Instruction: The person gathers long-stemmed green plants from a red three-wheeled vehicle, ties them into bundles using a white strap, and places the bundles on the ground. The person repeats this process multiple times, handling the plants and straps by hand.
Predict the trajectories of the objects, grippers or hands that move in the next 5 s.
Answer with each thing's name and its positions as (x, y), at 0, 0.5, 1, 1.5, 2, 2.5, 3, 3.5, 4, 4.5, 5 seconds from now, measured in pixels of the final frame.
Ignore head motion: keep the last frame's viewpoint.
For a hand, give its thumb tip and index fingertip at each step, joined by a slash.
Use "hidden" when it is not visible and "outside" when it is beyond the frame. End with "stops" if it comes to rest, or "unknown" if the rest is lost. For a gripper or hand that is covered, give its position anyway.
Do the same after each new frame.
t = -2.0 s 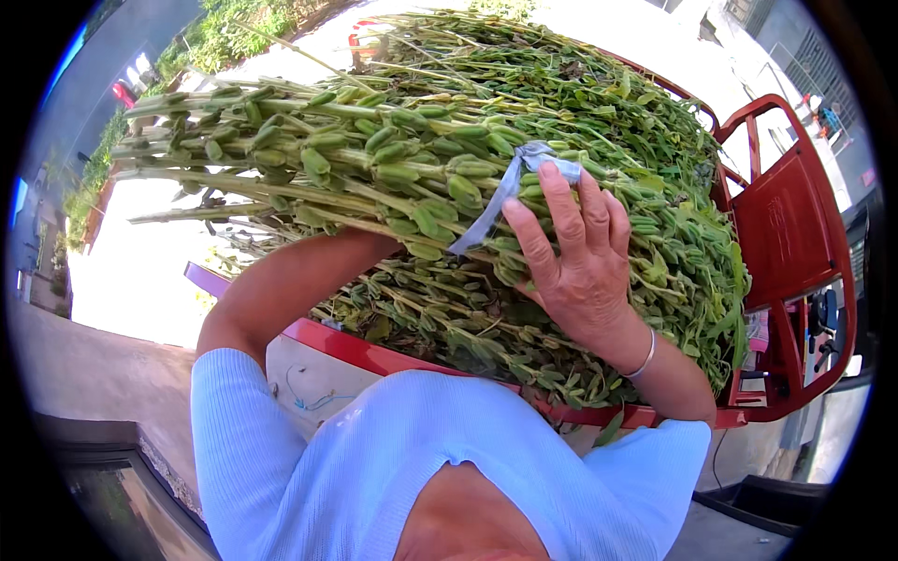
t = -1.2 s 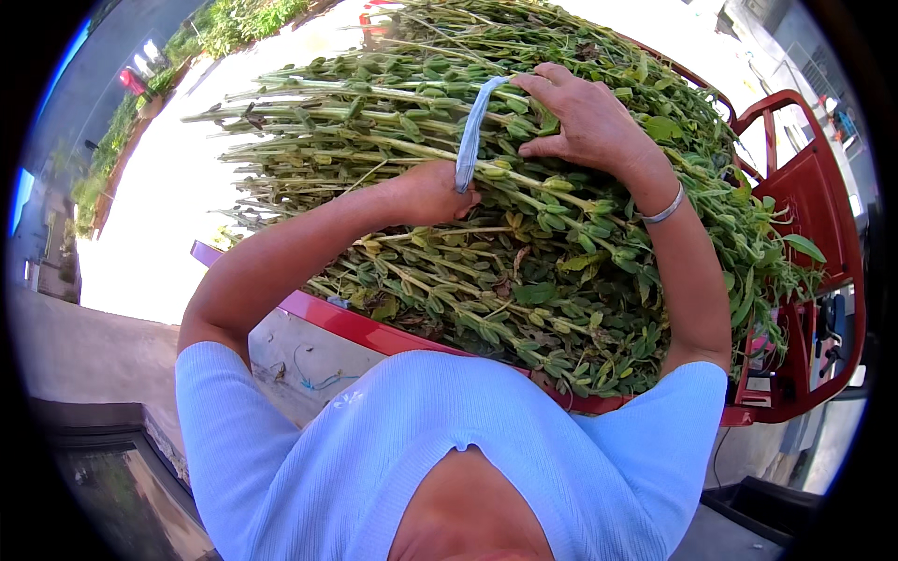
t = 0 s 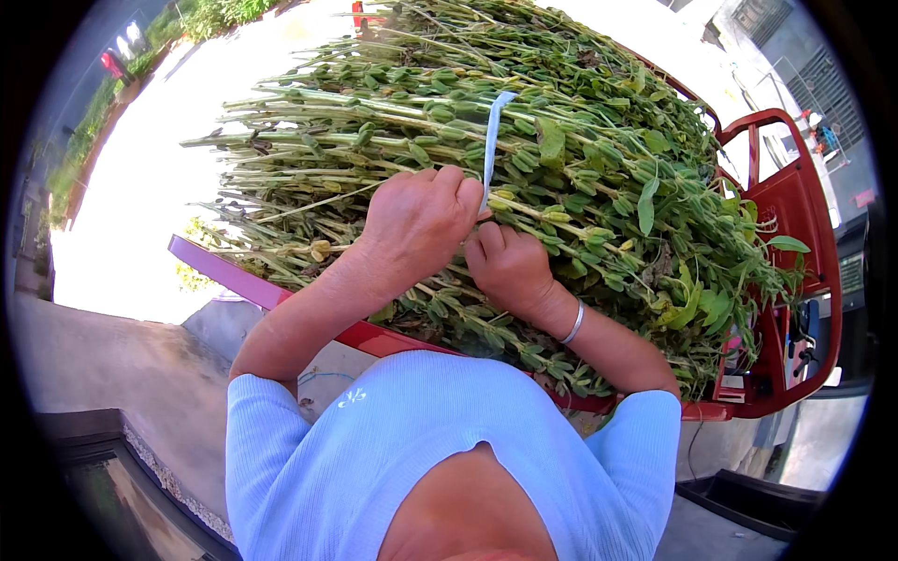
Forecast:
bundle of long green plant stalks: (505, 161) (491, 165) (497, 160) (502, 155) (506, 137) (514, 113) (522, 140) (497, 121) (514, 127) (514, 118) (515, 120)
pale blue-white cloth strap: (491, 147) (483, 163) (493, 153) (500, 153) (497, 131) (509, 104) (503, 153) (506, 112) (508, 139) (500, 102) (498, 154)
left hand: (476, 216)/(456, 206) (458, 242)/(445, 244) (454, 233)/(455, 220) (473, 232)/(470, 227) (479, 205)/(483, 196) (493, 133)/(492, 127) (494, 142)/(503, 139) (514, 144)/(507, 132) (500, 158)/(500, 154) (477, 160)/(483, 149) (485, 145)/(490, 139)
right hand: (482, 252)/(484, 246) (490, 222)/(493, 221) (490, 221)/(490, 215) (494, 221)/(488, 207) (492, 169)/(495, 167) (490, 138)/(509, 143) (475, 201)/(493, 202) (525, 157)/(521, 153) (491, 181)/(495, 177) (509, 155)/(510, 134) (510, 168)/(513, 171)

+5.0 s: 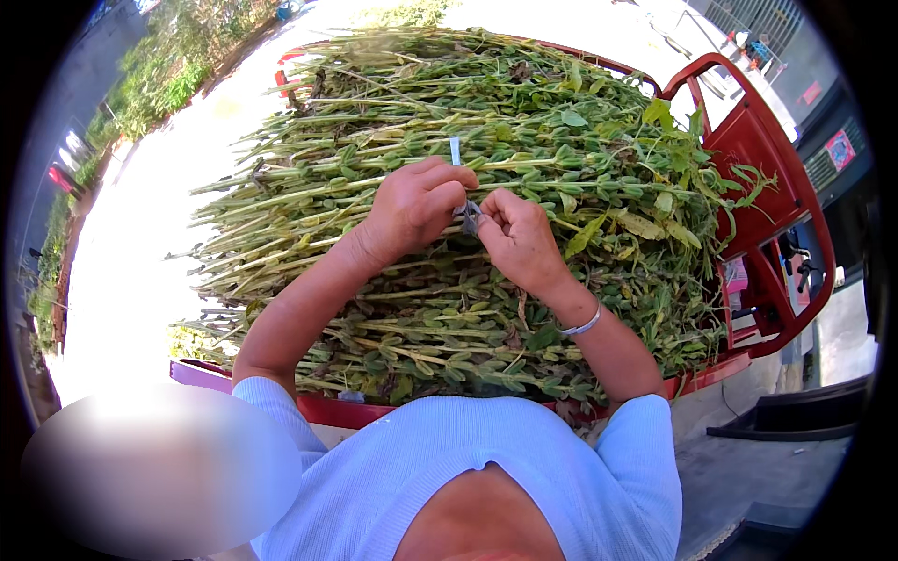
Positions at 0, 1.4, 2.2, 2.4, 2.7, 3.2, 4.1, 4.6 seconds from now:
bundle of long green plant stalks: (474, 171) (474, 167) (475, 164) (480, 175) (468, 171) (455, 134) (455, 119) (436, 143)
pale blue-white cloth strap: (467, 210) (453, 177) (463, 177) (475, 195) (462, 181) (452, 134) (445, 126) hidden
left hand: (452, 204)/(456, 200) (457, 187)/(448, 181) (457, 162)/(449, 159) (474, 174)/(463, 171) (450, 131)/(437, 130) (448, 98)/(438, 95) (452, 97)/(443, 97) (484, 120)/(470, 118)
right hand: (482, 221)/(486, 222) (465, 203)/(473, 198) (474, 200)/(482, 201) (482, 220)/(493, 226) (480, 200)/(485, 202) (459, 155)/(468, 154) (441, 126)/(449, 142) (461, 130)/(464, 143)

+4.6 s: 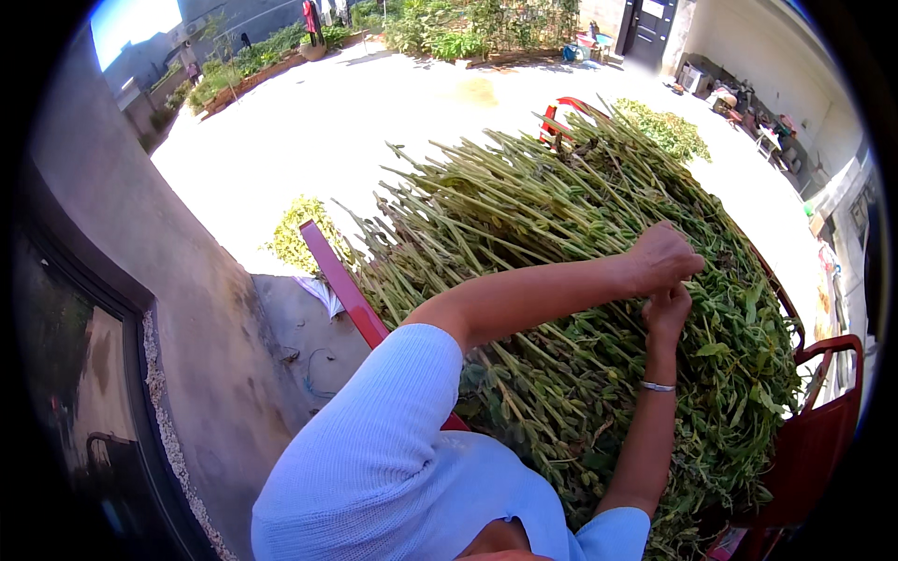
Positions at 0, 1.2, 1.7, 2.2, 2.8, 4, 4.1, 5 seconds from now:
bundle of long green plant stalks: (638, 266) (627, 260) (619, 254) (627, 270) (633, 264) (620, 266) (620, 268) (630, 266)
pale blue-white cloth strap: hidden (685, 265) (677, 264) (680, 288) (682, 316) hidden hidden hidden
left hand: (681, 277)/(675, 268) (674, 271)/(670, 275) (670, 272)/(668, 273) (657, 305)/(659, 294) (662, 311)/(666, 303) (658, 302)/(661, 296) (658, 302)/(660, 296) (665, 300)/(667, 291)
right hand: (660, 271)/(655, 282) (660, 283)/(651, 299) (646, 288)/(647, 303) (637, 301)/(645, 300) (662, 298)/(652, 305) (660, 302)/(643, 308) (660, 303)/(643, 308) (643, 310)/(650, 301)

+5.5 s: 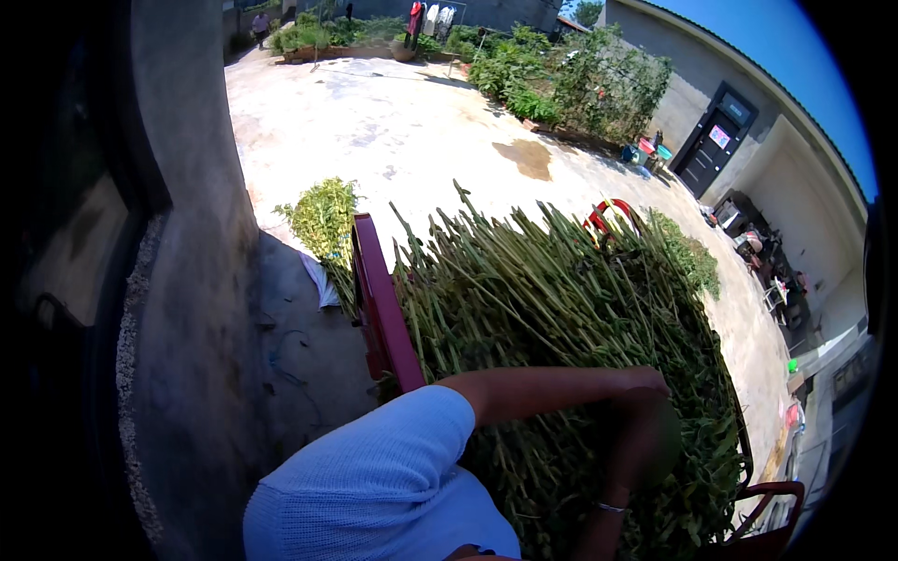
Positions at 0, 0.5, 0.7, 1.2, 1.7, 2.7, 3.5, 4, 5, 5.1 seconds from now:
bundle of long green plant stalks: (631, 372) (630, 363) (629, 374) (634, 374) (625, 380) (648, 399) (651, 403) (649, 394) (642, 403) (641, 404)
left hand: (655, 403)/(654, 402) (646, 407)/(652, 404) (642, 411)/(647, 407) (638, 416)/(640, 409) (642, 410)/(641, 404) (628, 401)/(631, 396) (640, 393)/(644, 389) (638, 381)/(638, 373) (664, 393)/(649, 376) (664, 394)/(649, 377)
right hand: (622, 411)/(635, 405) (658, 396)/(653, 408) (658, 406)/(648, 423) (650, 406)/(643, 418) (641, 415)/(651, 409) (626, 418)/(631, 418) (646, 409)/(649, 407) (633, 417)/(637, 414) (642, 418)/(616, 410) (642, 418)/(616, 410)

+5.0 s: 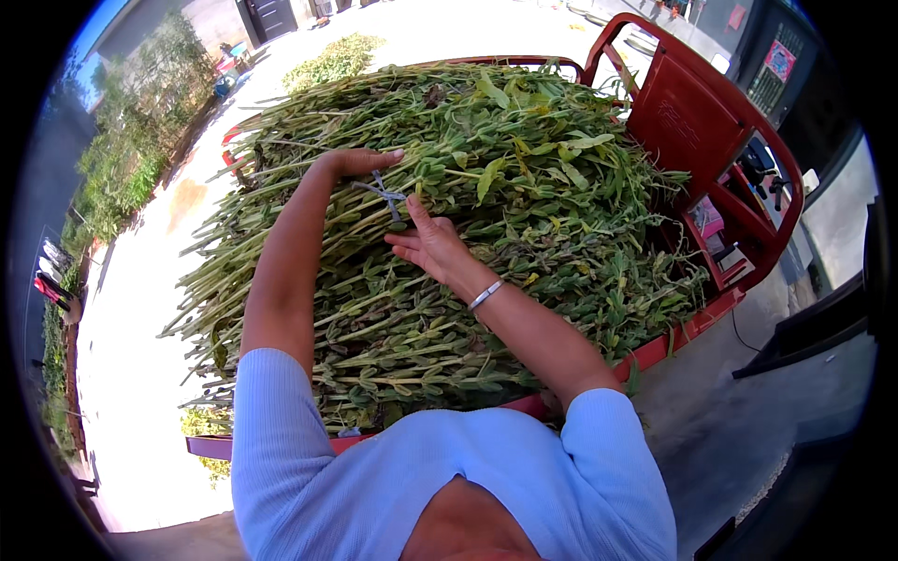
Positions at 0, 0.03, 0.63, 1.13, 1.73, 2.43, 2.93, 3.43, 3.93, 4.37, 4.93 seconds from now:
bundle of long green plant stalks: (407, 185) (408, 186) (416, 173) (416, 89) (178, 250) (113, 370) (102, 383) (140, 436) (148, 445) (178, 418) (215, 402)
pale blue-white cloth strap: (386, 195) (386, 195) (405, 209) (354, 230) (146, 437) (90, 440) (91, 421) (146, 431) (183, 446) (201, 416) (235, 402)
left hand: (404, 156)/(388, 163) (405, 156)/(389, 163) (449, 168)/(399, 115) (412, 159)/outside (99, 491)/(81, 430) (87, 482)/(92, 462) (68, 434)/(75, 412) (152, 434)/(146, 423) (189, 448)/(187, 435) (204, 428)/(215, 422) (218, 438)/(222, 440)
right hand: (414, 197)/(403, 218) (415, 196)/(404, 217) (466, 189)/(403, 190) (546, 167)/(313, 69) (230, 406)/(190, 279) (91, 413)/(86, 385) (77, 408)/(73, 393) (132, 430)/(133, 419) (170, 443)/(167, 431) (192, 414)/(182, 403) (232, 399)/(225, 385)

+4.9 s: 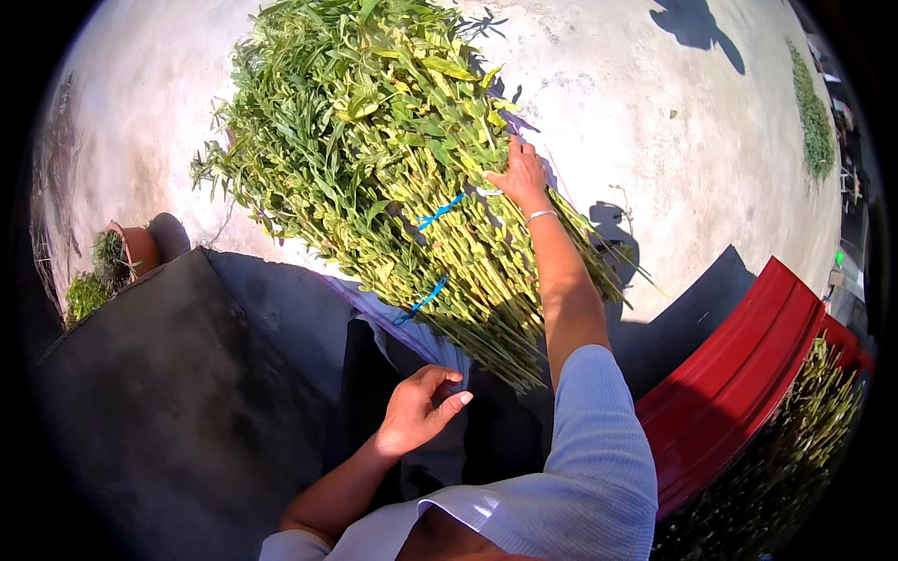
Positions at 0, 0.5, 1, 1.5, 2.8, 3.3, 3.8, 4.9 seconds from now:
bundle of long green plant stalks: (484, 168) (498, 164) (504, 160) (496, 173) (655, 449) (655, 449) hidden hidden
left hand: (468, 400)/(455, 381) (474, 401)/(461, 379) (485, 399)/(473, 376) (479, 402)/(468, 380) (475, 516)/(458, 508) unknown
right hand: (490, 174)/(515, 138) (486, 180)/(498, 151) (474, 181)/(496, 146) (524, 139)/(523, 144) (521, 547)/(522, 543) (525, 541)/(521, 539) outside outside

